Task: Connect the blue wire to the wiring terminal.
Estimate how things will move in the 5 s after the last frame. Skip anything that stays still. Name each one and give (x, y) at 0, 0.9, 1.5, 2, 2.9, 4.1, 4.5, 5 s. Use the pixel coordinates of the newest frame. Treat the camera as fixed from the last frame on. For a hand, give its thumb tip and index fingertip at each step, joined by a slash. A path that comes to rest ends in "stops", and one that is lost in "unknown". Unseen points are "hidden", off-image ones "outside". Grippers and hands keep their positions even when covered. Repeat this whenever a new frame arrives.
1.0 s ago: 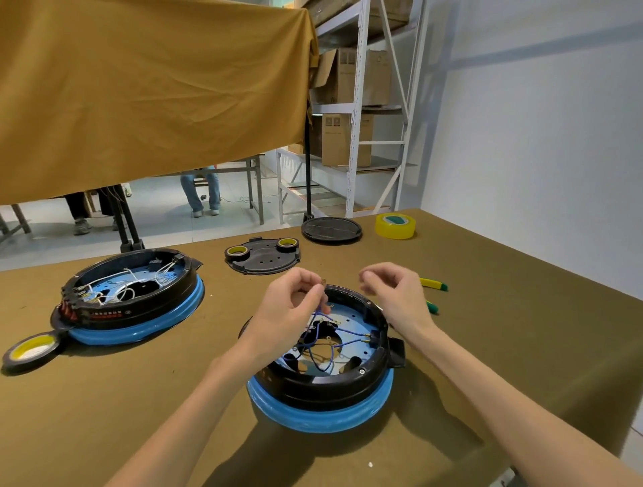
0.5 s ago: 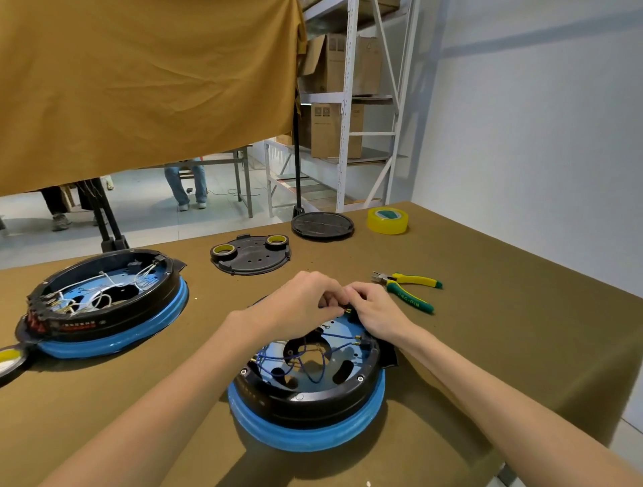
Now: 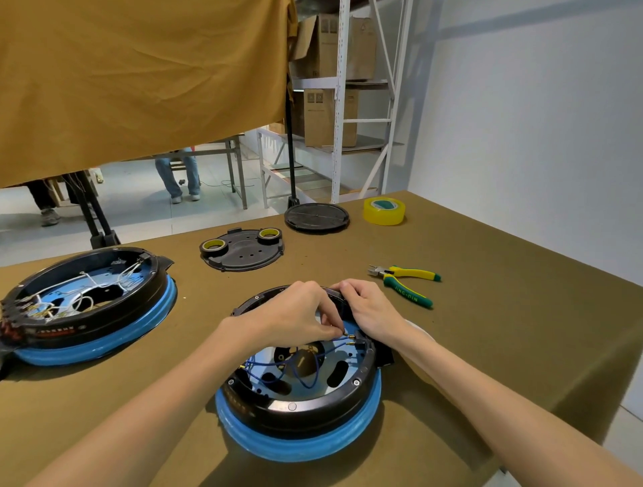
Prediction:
round black and blue appliance base: (299, 376) (298, 377) (296, 378) (296, 377) (294, 376) (284, 359) (280, 361) (277, 351)
blue wire: (321, 347) (323, 348) (323, 344) (323, 346) (323, 364) (275, 314) stops
left hand: (342, 329)/(345, 333) (344, 332)/(351, 336) (343, 322)/(346, 329) (341, 326)/(342, 328) (350, 334)/(344, 327) (255, 398)/(264, 361) (272, 386)/(254, 359) (281, 373)/(254, 348)
right hand: (343, 280)/(328, 295) (344, 282)/(329, 294) (333, 278)/(322, 294) (335, 280)/(323, 294) (334, 281)/(321, 293) (328, 304)/(334, 287) (296, 379)/(303, 350) (296, 362)/(325, 346)

